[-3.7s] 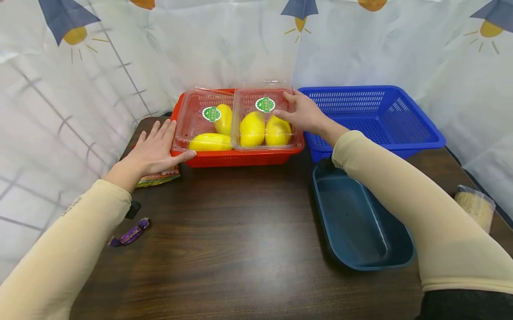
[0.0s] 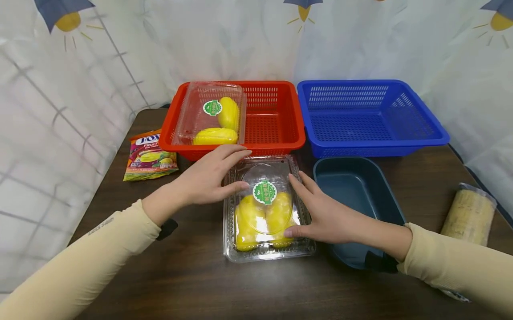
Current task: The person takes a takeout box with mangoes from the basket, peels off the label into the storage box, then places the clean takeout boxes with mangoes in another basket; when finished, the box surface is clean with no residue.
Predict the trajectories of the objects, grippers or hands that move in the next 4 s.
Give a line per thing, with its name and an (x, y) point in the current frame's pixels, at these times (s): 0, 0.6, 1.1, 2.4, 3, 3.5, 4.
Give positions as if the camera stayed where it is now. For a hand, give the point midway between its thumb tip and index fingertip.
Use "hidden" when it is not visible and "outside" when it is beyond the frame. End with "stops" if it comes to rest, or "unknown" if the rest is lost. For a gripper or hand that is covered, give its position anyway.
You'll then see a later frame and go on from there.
clear takeout box with mangoes: (268, 207) (265, 215) (260, 216) (263, 211) (257, 212) stops
round green sticker label: (265, 193) (257, 197) (252, 200) (256, 202) (249, 205) stops
left hand: (240, 169) (252, 191) (246, 194) (235, 207) (226, 208) unknown
right hand: (277, 203) (273, 205) (267, 207) (265, 209) (270, 210) (261, 205) (233, 207)

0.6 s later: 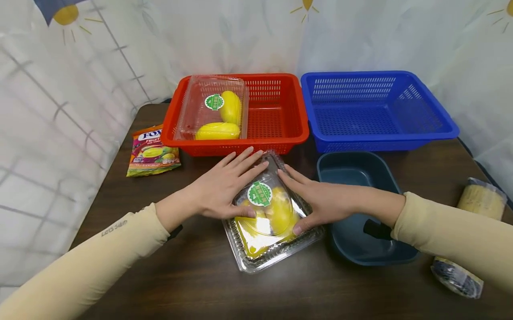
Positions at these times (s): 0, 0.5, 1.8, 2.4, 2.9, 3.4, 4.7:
round green sticker label: (260, 194) (255, 196) (258, 199) (252, 202) stops
left hand: (254, 187) (248, 190) (237, 203) (228, 205) unknown
right hand: (276, 202) (269, 203) (268, 206) (272, 206) (263, 202) (235, 204) (233, 210)

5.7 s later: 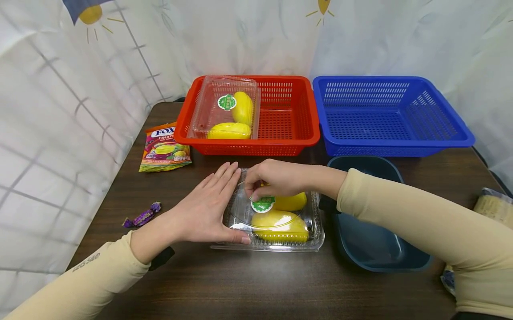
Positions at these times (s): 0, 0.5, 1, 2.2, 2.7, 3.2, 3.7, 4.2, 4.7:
round green sticker label: (262, 203) (259, 193) (295, 179) (347, 188) (344, 190) stops
right hand: (243, 201) (244, 187) (287, 169) (342, 180) (340, 182) (341, 183) (342, 182) (345, 173) (315, 168)

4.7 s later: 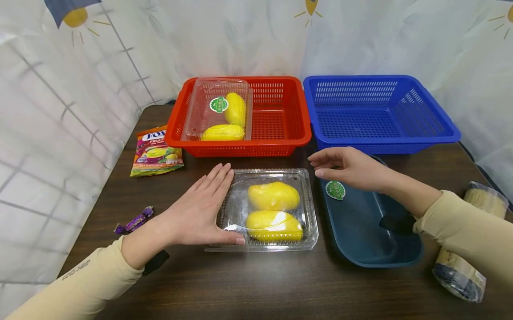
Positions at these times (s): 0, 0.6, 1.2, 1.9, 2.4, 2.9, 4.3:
clear takeout box with mangoes: (262, 209) (262, 209) (262, 209) (257, 211) (254, 213) (254, 216) (250, 224)
right hand: (307, 168) (281, 177) (278, 176) (263, 176) (263, 177) (268, 184) (255, 189)

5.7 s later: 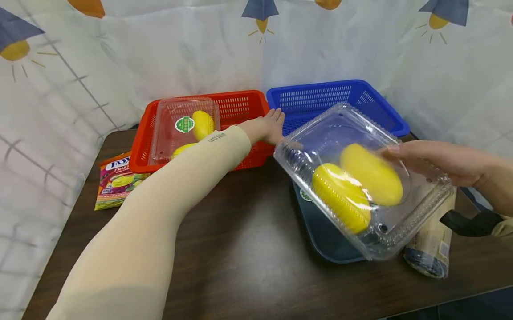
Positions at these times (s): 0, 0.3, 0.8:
clear takeout box with mangoes: (361, 180) (370, 129) (339, 95)
right hand: (379, 150) (395, 111) (360, 78)

